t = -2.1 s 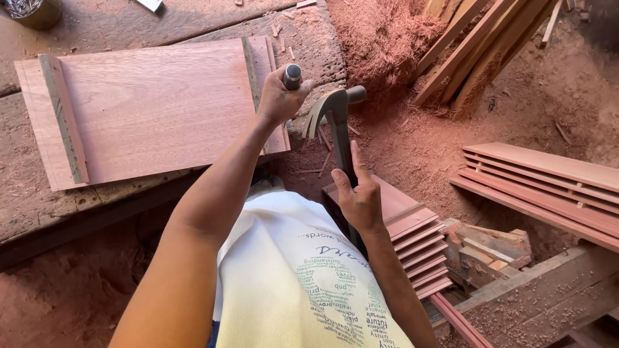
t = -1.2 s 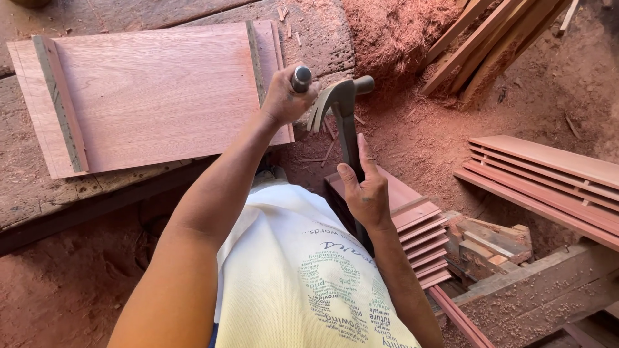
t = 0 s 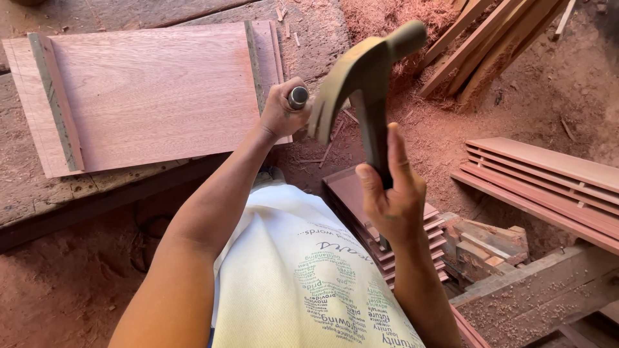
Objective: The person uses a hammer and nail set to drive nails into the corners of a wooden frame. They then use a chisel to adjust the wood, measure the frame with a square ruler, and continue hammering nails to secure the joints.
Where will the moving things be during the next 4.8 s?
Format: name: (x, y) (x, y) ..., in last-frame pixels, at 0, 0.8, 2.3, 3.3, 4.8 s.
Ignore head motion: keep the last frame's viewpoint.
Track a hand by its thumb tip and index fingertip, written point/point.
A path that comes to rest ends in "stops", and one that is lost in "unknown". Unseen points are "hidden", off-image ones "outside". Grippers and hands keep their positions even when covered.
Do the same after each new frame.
claw hammer: (372, 121) (487, 137) (338, 143) (363, 120) (323, 137)
black-handled chisel: (296, 98) (295, 105) (289, 81) (298, 102) (292, 86)
left hand: (316, 102)/(304, 100) (312, 106)/(302, 107) (312, 88)/(297, 93) (317, 105)/(308, 101) (312, 94)/(301, 95)
right hand: (366, 167)/(395, 128) (367, 179)/(386, 148) (334, 176)/(353, 148) (363, 160)/(394, 125) (321, 176)/(338, 142)

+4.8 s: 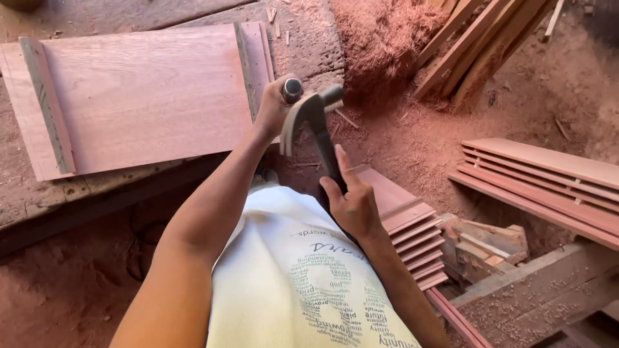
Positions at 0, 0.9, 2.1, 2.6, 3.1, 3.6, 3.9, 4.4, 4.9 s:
claw hammer: (324, 143) (340, 140) (358, 132) (324, 133) (325, 146) (337, 142) (338, 142) (347, 132) (319, 143)
black-handled chisel: (291, 91) (297, 91) (299, 105) (283, 91) (267, 79) (290, 84) (296, 89) (296, 97) (290, 88)
left hand: (311, 99)/(301, 99) (314, 95)/(302, 99) (313, 106)/(306, 108) (314, 116)/(312, 104) (291, 75)/(283, 84) (308, 89)/(296, 93) (311, 94)/(298, 97) (311, 100)/(300, 103) (305, 125)/(303, 113)
right hand: (323, 182)/(340, 147) (335, 176)/(355, 146) (354, 170)/(376, 136) (331, 176)/(346, 139) (324, 183)/(341, 150) (332, 175)/(352, 145) (333, 175)/(353, 146) (342, 171)/(363, 139) (322, 174)/(337, 139)

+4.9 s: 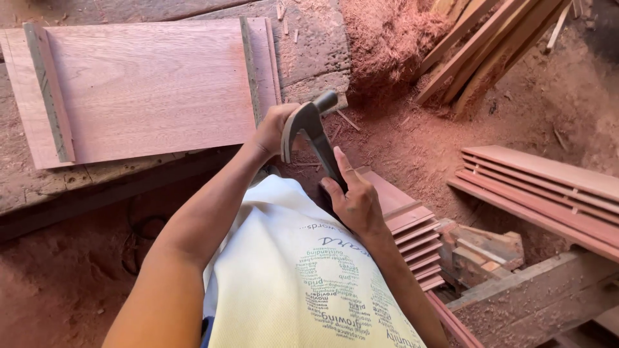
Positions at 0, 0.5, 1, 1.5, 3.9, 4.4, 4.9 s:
claw hammer: (322, 150) (343, 142) (343, 142) (340, 130) outside outside hidden
black-handled chisel: (294, 94) (287, 85) (295, 90) (294, 101) hidden hidden (347, 232)
left hand: (309, 131)/(307, 119) (307, 90)/(295, 94) (308, 94)/(298, 101) (313, 105)/(305, 103) unknown
right hand: (325, 180)/(340, 146) (338, 176)/(358, 148) (337, 176)/(357, 148) (339, 164)/(358, 130) outside (319, 289)/(315, 292) (350, 223)/(334, 221)

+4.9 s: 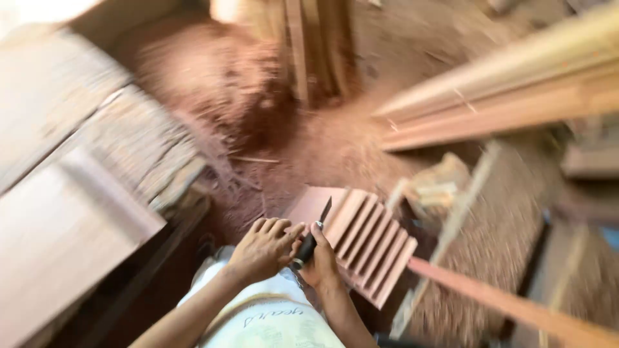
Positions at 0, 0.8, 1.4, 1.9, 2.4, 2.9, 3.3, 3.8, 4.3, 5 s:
black-handled chisel: (313, 235) (216, 202) (207, 191) (203, 191) (187, 173) (179, 171) (167, 158) (147, 130) (139, 89) (322, 215)
wooden panel with two battens: (58, 242) (58, 242) (58, 242) (58, 242) (58, 242) (58, 242) (58, 242) (58, 242) (58, 242) outside
left hand: (289, 264)/(301, 226) (135, 156)/(109, 153) (131, 140)/(121, 137) (130, 140)/(121, 135) (131, 141)/(122, 135) (132, 140)/(124, 134) (133, 140)/(125, 133) (134, 143)/(126, 135) (138, 147)/(130, 140) (164, 229)/(153, 201)
right hand: (317, 225)/(302, 230) (225, 226)/(230, 201) (216, 209)/(216, 194) (210, 208)/(212, 192) (197, 194)/(200, 177) (186, 186)/(187, 170) (175, 177)/(177, 159) (157, 151)/(161, 134) (144, 123)/(154, 96) (319, 234)/(321, 241)

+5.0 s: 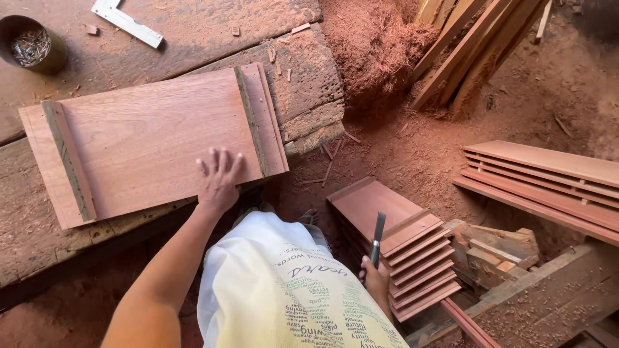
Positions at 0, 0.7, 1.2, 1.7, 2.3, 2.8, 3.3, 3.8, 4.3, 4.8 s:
black-handled chisel: (376, 243) (374, 240) (360, 244) (359, 248) (359, 240) (356, 241) (356, 242) (362, 254) stops
wooden panel with two battens: (157, 142) (102, 138) (109, 134) (108, 137) (114, 138) (120, 133) (123, 132) (123, 133) (117, 133) (107, 140)
left hand: (234, 185)/(239, 153) (186, 168)/(209, 149) (190, 163)/(215, 145) (187, 160)/(213, 143) (194, 170)/(216, 150) (195, 168)/(216, 150) (197, 163)/(220, 144) (199, 144)/(218, 137) (192, 137)/(215, 134) (191, 158)/(170, 137)
right hand: (365, 258)/(364, 265) (365, 261)/(365, 267) (352, 264)/(353, 272) (351, 265)/(351, 274) (350, 258)/(351, 265) (348, 258)/(348, 267) (348, 261)/(349, 268) (353, 271)/(354, 277) stops

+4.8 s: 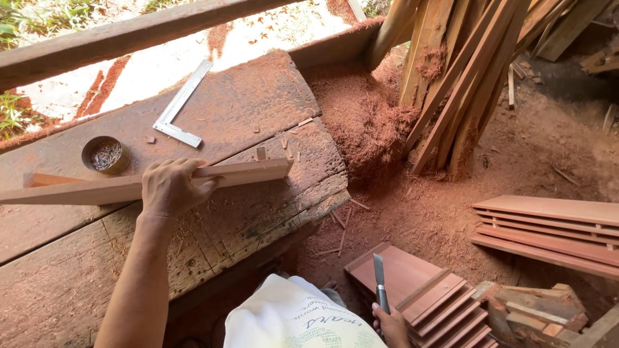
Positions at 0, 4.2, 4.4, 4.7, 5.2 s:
black-handled chisel: (380, 286) hidden (185, 243) (210, 280) (51, 325)
wooden panel with two battens: (150, 186) hidden (164, 288) stops
thin blue-grey pencil: hidden hidden outside (405, 320) (391, 321)

